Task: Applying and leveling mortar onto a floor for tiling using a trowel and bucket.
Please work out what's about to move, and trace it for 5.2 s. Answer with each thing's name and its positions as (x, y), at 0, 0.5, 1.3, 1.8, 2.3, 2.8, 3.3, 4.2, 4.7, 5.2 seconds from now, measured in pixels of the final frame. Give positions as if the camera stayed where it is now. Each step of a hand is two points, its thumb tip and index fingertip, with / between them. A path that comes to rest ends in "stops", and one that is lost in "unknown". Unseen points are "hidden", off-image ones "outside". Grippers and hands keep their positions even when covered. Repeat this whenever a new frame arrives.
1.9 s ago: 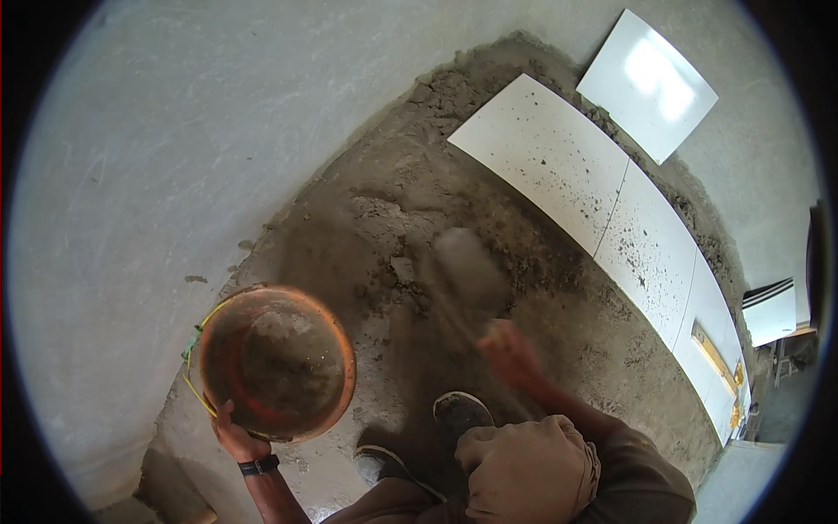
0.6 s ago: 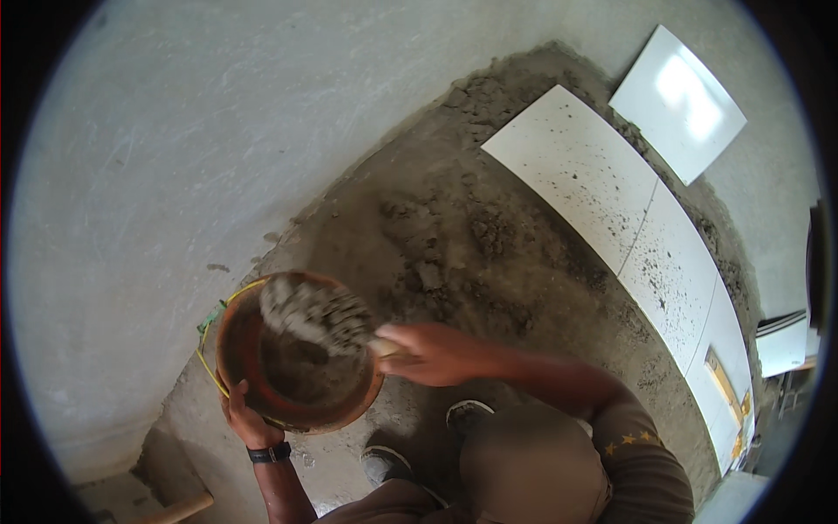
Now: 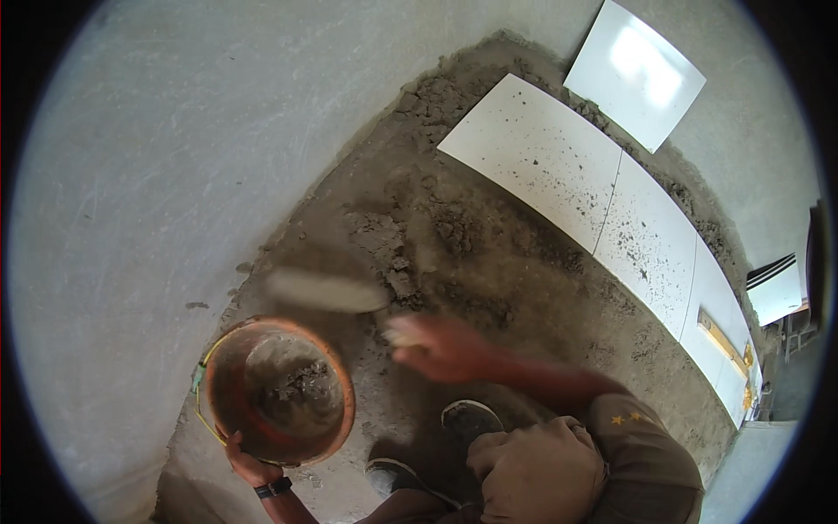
orange bucket with yellow handle: (280, 390) (270, 403) (272, 414) (276, 408) (270, 408) (265, 411) (266, 413) (272, 411) stops
metal trowel with wooden handle: (348, 297) (607, 314) (500, 212) (490, 181) (599, 265) (520, 270) (522, 248) (464, 227) (472, 240) (439, 234)
left hand: (235, 438)/(226, 416) (230, 439)/(234, 430) (230, 453)/(233, 444) (234, 448)/(237, 433) stops
right hand: (406, 356)/(402, 329) (590, 323)/(584, 329) (513, 237)/(516, 217) (520, 202)/(519, 196) (613, 305)/(619, 288) (542, 300)/(553, 283) (537, 283)/(546, 267) (483, 244)/(489, 227) (485, 271)/(494, 255) (457, 265)/(464, 250)

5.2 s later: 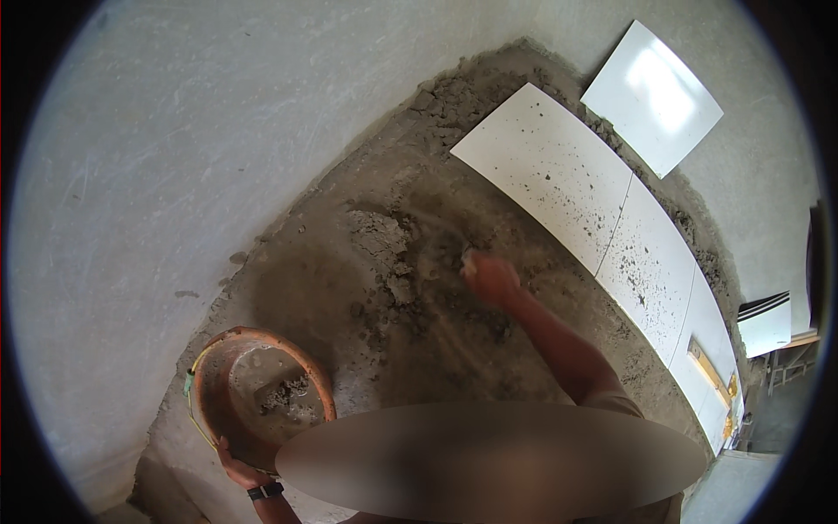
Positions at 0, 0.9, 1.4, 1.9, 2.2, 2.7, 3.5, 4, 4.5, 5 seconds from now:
orange bucket with yellow handle: (263, 400) (266, 397) (267, 398) (272, 395) (273, 395) (273, 397) (277, 395) stops
metal trowel with wooden handle: (449, 240) (503, 222) (523, 268) (417, 293) (414, 300) (294, 377) (422, 209) (395, 253) (295, 334) (271, 382)
right hand: (465, 273)/(473, 259) (501, 269)/(513, 257) (515, 312)/(520, 302) (430, 315)/(432, 326) (436, 321)/(431, 326) (345, 400)/(348, 397) (443, 243)/(451, 231) (415, 270)/(419, 278) (354, 339)/(363, 335) (316, 402)/(280, 377)

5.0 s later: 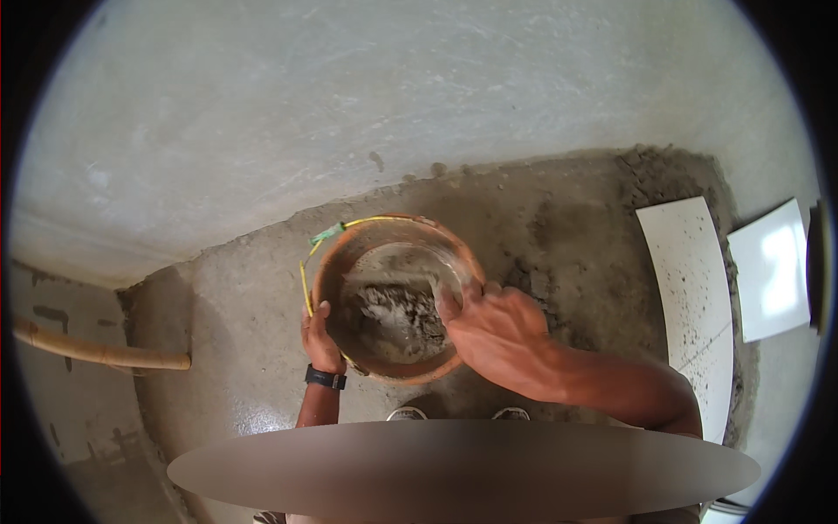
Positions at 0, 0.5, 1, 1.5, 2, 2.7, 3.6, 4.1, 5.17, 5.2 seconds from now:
orange bucket with yellow handle: (398, 300) (389, 305) (379, 311) (387, 301) (393, 298) (384, 304) (390, 300) (399, 299) (378, 307) (375, 306)
metal trowel with wooden handle: (443, 286) (530, 220) (566, 216) (512, 221) (542, 220) (527, 283) (520, 316) (487, 272) (529, 276) (520, 281)
left hand: (323, 306)/(321, 290) (311, 309)/(317, 297) (305, 312)/(314, 300) (309, 307)/(316, 296) (315, 304)/(321, 292) (308, 308)/(315, 297) (314, 304)/(319, 291) (320, 304)/(322, 289) (317, 338)/(311, 315) (314, 341)/(308, 319)
right hand: (472, 327)/(455, 287) (560, 275)/(559, 259) (579, 231)/(577, 240) (540, 264)/(529, 267) (540, 271)/(552, 254) (569, 288)/(558, 274) (521, 348)/(516, 349) (531, 332)/(532, 307) (531, 314)/(534, 313) (516, 324)/(520, 321)

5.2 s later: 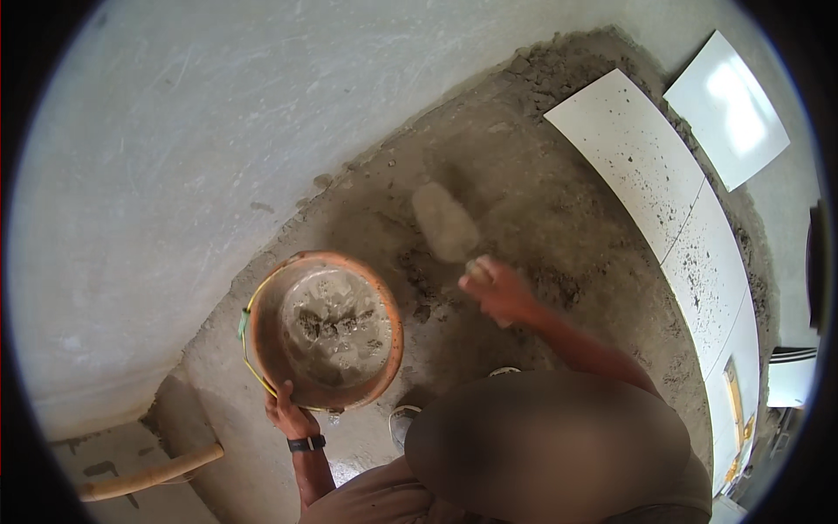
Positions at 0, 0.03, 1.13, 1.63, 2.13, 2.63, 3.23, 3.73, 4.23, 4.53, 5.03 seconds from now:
orange bucket with yellow handle: (326, 331) (324, 332) (312, 348) (309, 347) (311, 348) (304, 347) (302, 352) (309, 350) stops
metal trowel with wooden handle: (453, 236) (446, 245) (454, 303) (417, 273) (477, 330) (511, 304) (610, 343) (517, 251) (518, 210) (498, 188) (520, 238)
left hand: (286, 384)/(275, 366) (285, 388)/(274, 370) (275, 400)/(273, 392) (271, 399)/(275, 392) (270, 398)/(272, 392) (265, 401)/(272, 392) (261, 401)/(270, 392) (266, 401)/(273, 394) stops
right hand: (469, 274)/(478, 268) (460, 290)/(468, 282) (463, 340)/(462, 341) (406, 304)/(412, 308) (496, 353)/(498, 353) (532, 332)/(532, 336) (588, 363)/(589, 370) (514, 294)/(526, 290) (541, 253)/(542, 241) (523, 240)/(519, 224) (548, 276)/(545, 257)

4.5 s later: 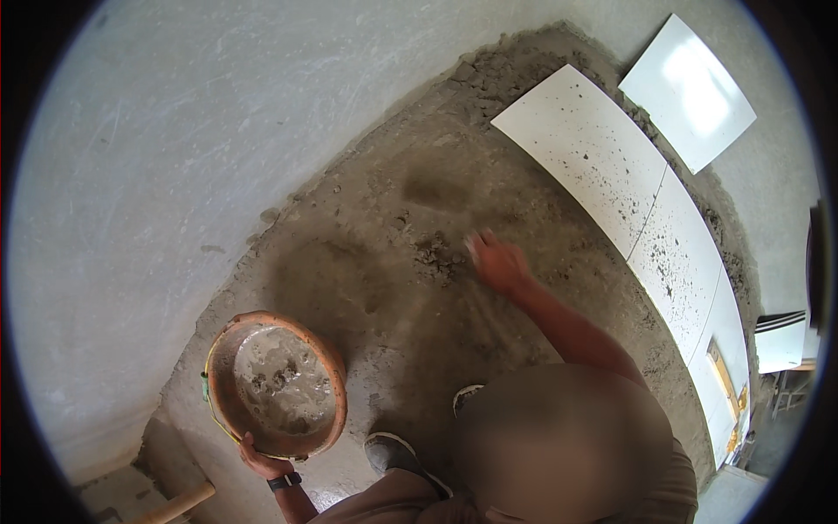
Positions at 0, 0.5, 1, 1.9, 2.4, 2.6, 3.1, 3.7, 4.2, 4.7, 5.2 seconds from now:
orange bucket with yellow handle: (278, 384) (280, 384) (287, 381) (289, 378) (287, 379) (286, 380) (282, 381) (286, 381) (298, 372) (287, 387) (288, 402)
metal trowel with wooden handle: (448, 203) (476, 251) (451, 294) (326, 303) (344, 320) (359, 334) (296, 339) (415, 282) (334, 317) (380, 253) (336, 291)
left hand: (245, 436)/(249, 430) (245, 437)/(247, 426) (248, 434)/(249, 423) (253, 433)/(251, 423) (252, 432)/(251, 423) (252, 434)/(251, 425) (249, 432)/(250, 423) (251, 433)/(252, 424) (260, 430)/(262, 423) (267, 449)/(264, 443) (268, 457)/(263, 452)
right hand: (479, 254)/(474, 238) (509, 287)/(504, 268) (452, 331)/(461, 332) (378, 359)/(376, 329) (356, 341)/(362, 342) (355, 323)/(359, 337) (357, 377)/(359, 347) (430, 310)/(436, 312) (387, 359)/(380, 333) (403, 284)/(413, 273) (358, 305)/(366, 290)

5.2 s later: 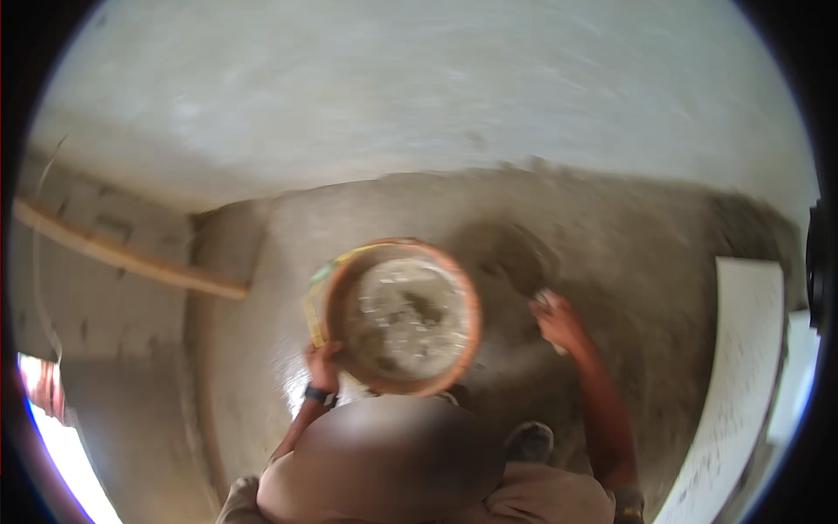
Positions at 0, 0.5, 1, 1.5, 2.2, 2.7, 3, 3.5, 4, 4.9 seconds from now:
orange bucket with yellow handle: (402, 317) (420, 316) (423, 312) (416, 311) (425, 304) (415, 295) (400, 317) (445, 356) (658, 268) (601, 237)
metal trowel with wooden handle: (528, 275) (535, 291) (535, 303) (473, 286) (466, 296) (490, 293) (572, 309) (635, 381) (636, 403) (689, 296)
left hand: (335, 341)/(335, 332) (356, 342)/(354, 322) (360, 336)/(360, 319) (353, 332)/(355, 318) (359, 324)/(361, 310) (352, 320)/(359, 316) (305, 318)/(304, 299) (331, 237)/(364, 263) (618, 91)/(640, 143) (549, 154)/(561, 173)
right hand: (536, 304)/(547, 297) (535, 302)/(533, 299) (543, 322)/(536, 319) (499, 347)/(505, 315) (520, 339)/(520, 313) (532, 340)/(539, 320) (555, 359)/(572, 343) (603, 411)/(607, 408) (617, 418)/(618, 416) (679, 307)/(667, 317)

